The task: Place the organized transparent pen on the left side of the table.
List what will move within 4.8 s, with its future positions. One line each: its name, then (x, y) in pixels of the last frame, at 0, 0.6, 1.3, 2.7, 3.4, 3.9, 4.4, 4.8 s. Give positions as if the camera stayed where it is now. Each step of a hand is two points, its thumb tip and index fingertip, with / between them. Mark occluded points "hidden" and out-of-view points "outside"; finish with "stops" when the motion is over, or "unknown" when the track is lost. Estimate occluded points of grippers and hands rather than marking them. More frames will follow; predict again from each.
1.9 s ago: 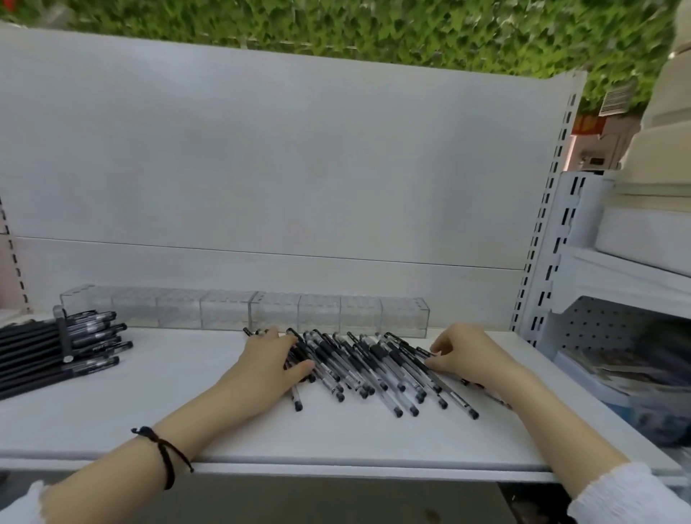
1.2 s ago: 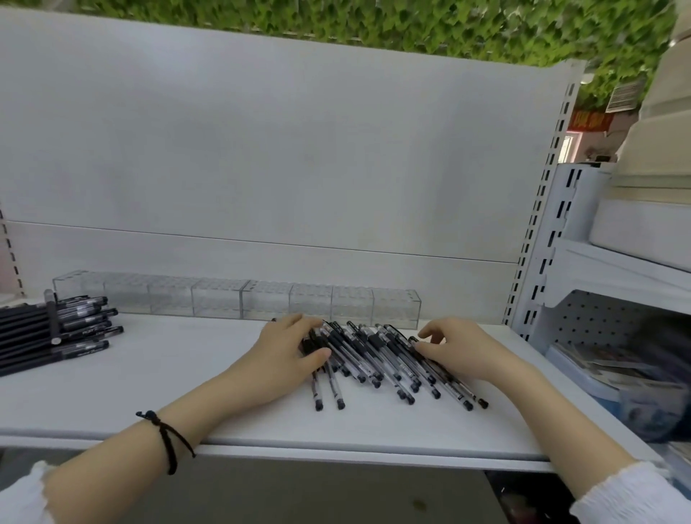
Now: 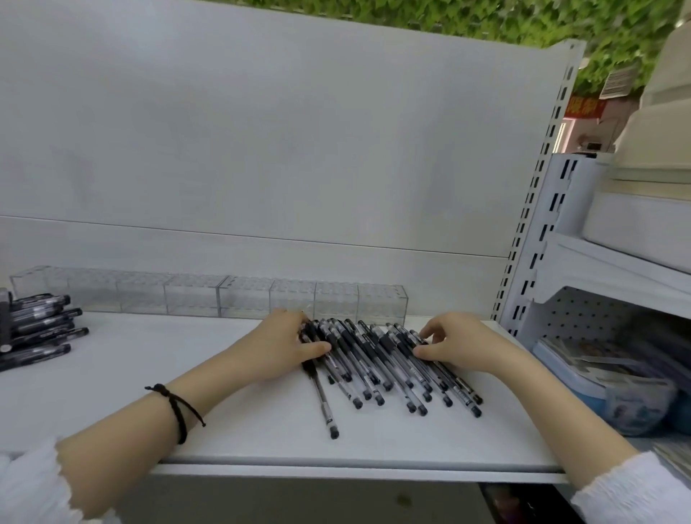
pile of transparent pens: (380, 362) (362, 361) (344, 353) stops
bunch of transparent black-capped pens: hidden hidden hidden (295, 333) (306, 333) (298, 330) (315, 338) (279, 324)
left hand: (333, 340)/(312, 330) (310, 307)/(316, 311) (304, 298)/(310, 308) (296, 283)/(318, 293) (308, 295)/(323, 298) (300, 291)/(314, 294) (324, 296)/(339, 307) (294, 265)/(298, 285)
right hand: (409, 345)/(416, 334) (327, 340)/(354, 339) (328, 318)/(339, 319) (316, 308)/(329, 317) (336, 291)/(338, 293) (347, 333)/(359, 332) (322, 282)/(327, 284) (309, 290)/(318, 299)

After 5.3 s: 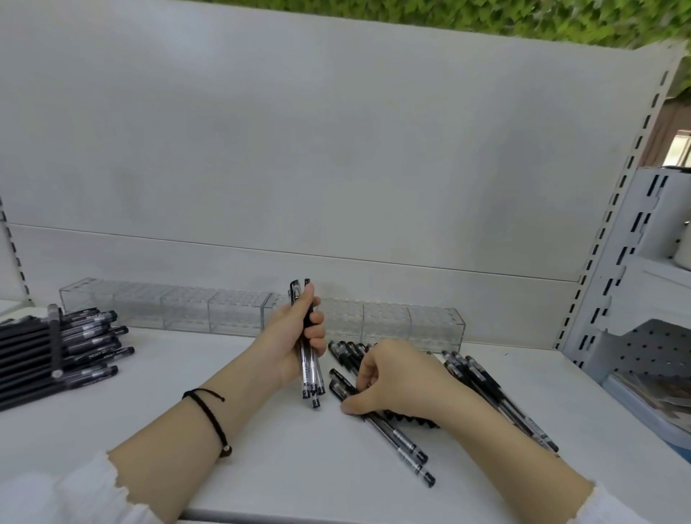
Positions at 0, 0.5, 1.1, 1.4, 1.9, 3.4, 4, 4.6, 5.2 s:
bunch of transparent black-capped pens: (307, 344) (297, 354) (316, 362) (309, 358) (299, 351) (325, 355) (320, 354) (307, 358) (307, 358)
left hand: (317, 284)/(320, 304) (309, 302)/(310, 316) (333, 302)/(354, 317) (323, 299)/(329, 318) (315, 292)/(311, 315) (335, 312)/(355, 322) (335, 315)/(345, 323) (334, 311)/(332, 325) (332, 320)/(328, 330)
right hand: (340, 406)/(360, 394) (342, 379)/(380, 372) (322, 293)/(331, 307) (331, 306)/(348, 324) (344, 379)/(375, 363) (330, 333)/(352, 349) (325, 325)/(361, 352) (366, 375)/(388, 358) (374, 371)/(394, 354)

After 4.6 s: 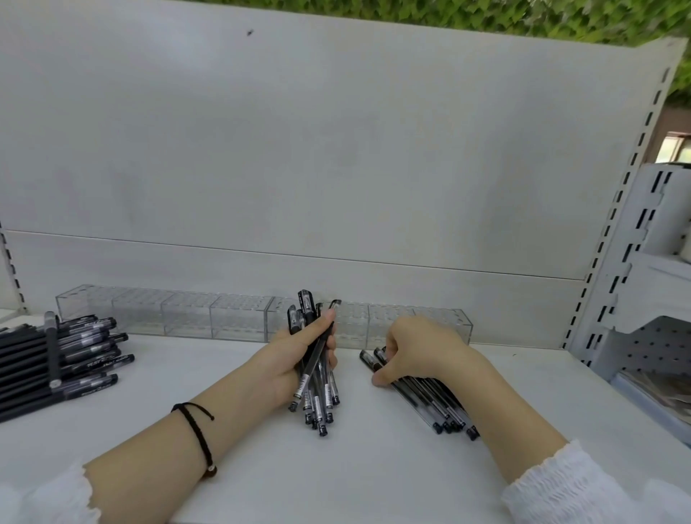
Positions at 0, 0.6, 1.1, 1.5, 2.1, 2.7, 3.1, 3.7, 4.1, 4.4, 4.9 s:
bunch of transparent black-capped pens: (313, 362) (313, 362) (315, 361) (324, 364) (328, 369) (325, 362) (327, 314) (320, 330) (314, 322) (312, 324) (301, 320)
left hand: (340, 313)/(338, 328) (338, 322)/(334, 332) (343, 320)/(338, 333) (344, 316)/(343, 335) (347, 314)/(362, 333) (349, 306)/(362, 322) (360, 304)/(350, 283) (350, 320)/(345, 323) (342, 323)/(337, 329) (333, 323)/(332, 325) (324, 302)/(328, 305)
right hand: (373, 378)/(395, 360) (381, 374)/(402, 356) (378, 368)/(390, 361) (348, 323)/(361, 330) (341, 315)/(348, 321) (342, 308)/(341, 319) (347, 279)/(351, 264) (349, 309)/(352, 317) (354, 340)/(357, 342) (353, 337)/(357, 341) (339, 336)/(337, 341)

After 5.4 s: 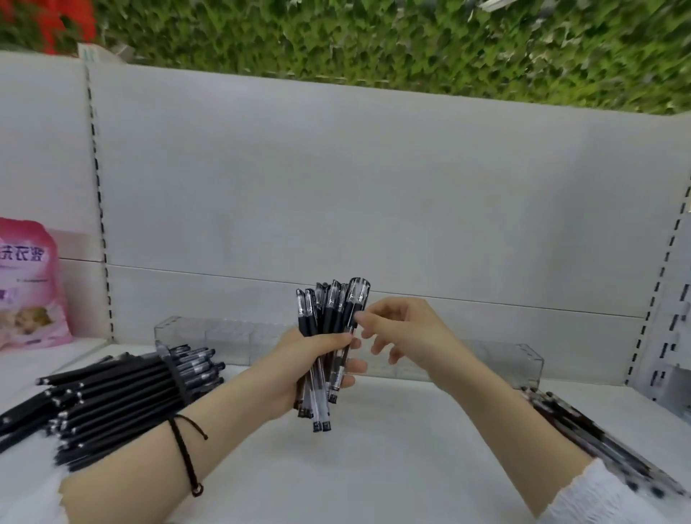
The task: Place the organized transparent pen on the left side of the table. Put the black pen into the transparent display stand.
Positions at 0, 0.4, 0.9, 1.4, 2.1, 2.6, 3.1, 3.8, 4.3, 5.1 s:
bunch of transparent black-capped pens: (323, 348) (205, 304) (120, 275) (124, 284) (128, 287) (131, 289) (135, 292) (130, 293) (137, 296) (122, 289)
black-capped pen: hidden (246, 289) (199, 264) (181, 274) (182, 286) (179, 291) (169, 291) (153, 292) stops
black-capped pen: hidden hidden hidden hidden hidden hidden (154, 265) (178, 269) (171, 295) (164, 296)
left hand: (350, 336)/(356, 327) (233, 301)/(244, 291) (146, 266)/(144, 265) (151, 272)/(153, 274) (155, 275)/(156, 275) (159, 277)/(158, 277) (161, 277)/(170, 275) (152, 284)/(158, 286) (163, 286)/(158, 286) (148, 272)/(155, 276)
right hand: (351, 311)/(356, 322) (245, 277)/(245, 292) (196, 260)/(200, 264) (177, 269)/(183, 274) (177, 281)/(193, 292) (176, 294)/(193, 307) (161, 264)/(163, 270) (182, 264)/(188, 264) (172, 299)/(177, 299) (181, 244)/(182, 253)

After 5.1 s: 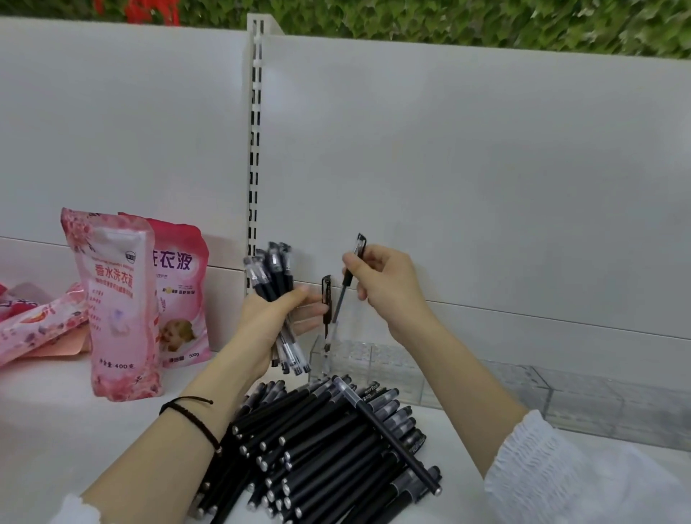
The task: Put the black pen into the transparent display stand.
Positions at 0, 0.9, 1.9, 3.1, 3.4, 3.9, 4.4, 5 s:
bunch of transparent black-capped pens: (279, 306) (291, 306) (275, 309) (292, 309) (296, 308) (277, 309) (278, 312) (294, 315)
black-capped pen: (347, 281) (332, 317) (329, 322) stops
black-capped pen: hidden hidden (363, 281) (339, 320) stops
black-capped pen: hidden hidden hidden (321, 283) (330, 281) (359, 287) (342, 317) (338, 323)
left hand: (307, 287)/(311, 291) (318, 279)/(319, 286) (295, 279)/(306, 286) (320, 286)/(322, 282) (322, 286)/(327, 283) (300, 280)/(306, 282) (300, 277)/(297, 289) (331, 295)/(326, 294)
right hand: (348, 255)/(347, 266) (320, 294)/(340, 311) (371, 246)/(369, 249) (343, 255)/(340, 268) (341, 254)/(343, 256) (361, 257)/(363, 255) (334, 303)/(349, 284) (330, 267)/(336, 281)

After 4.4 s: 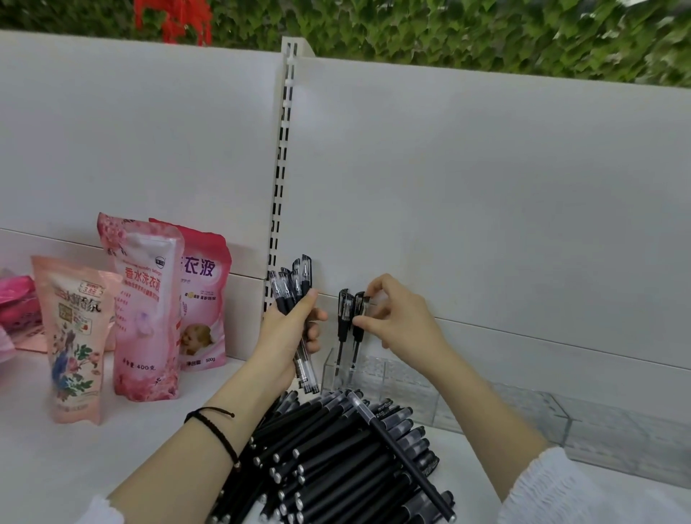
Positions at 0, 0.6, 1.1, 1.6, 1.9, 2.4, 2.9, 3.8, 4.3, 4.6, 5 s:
bunch of transparent black-capped pens: (295, 322) (311, 326) (295, 323) (307, 324) (321, 326) (312, 328) (303, 332) (305, 333) (319, 337) (303, 336) (312, 335)
black-capped pen: hidden (347, 303) (376, 296) (357, 336) stops
black-capped pen: hidden hidden hidden hidden (335, 309) (381, 287) (388, 298) (373, 335) stops
black-capped pen: hidden hidden hidden hidden hidden (328, 297) (315, 308) (317, 309) (351, 308) (389, 293) (375, 314)
left hand: (318, 289)/(315, 300) (349, 308)/(343, 308) (319, 290)/(321, 309) (321, 296)/(319, 305) (340, 299)/(343, 308) (336, 295)/(340, 300) (326, 298)/(320, 308) (320, 306)/(320, 308) (344, 297)/(350, 311) (320, 294)/(323, 317) (325, 302)/(331, 314)
right hand: (351, 317)/(366, 298) (349, 281)/(354, 296) (377, 267)/(380, 284) (344, 311)/(376, 333) (354, 282)/(363, 306) (403, 256)/(403, 268) (396, 264)/(397, 273) (374, 312)/(389, 332) (365, 281)/(364, 290) (404, 266)/(401, 270) (379, 285)/(381, 294)

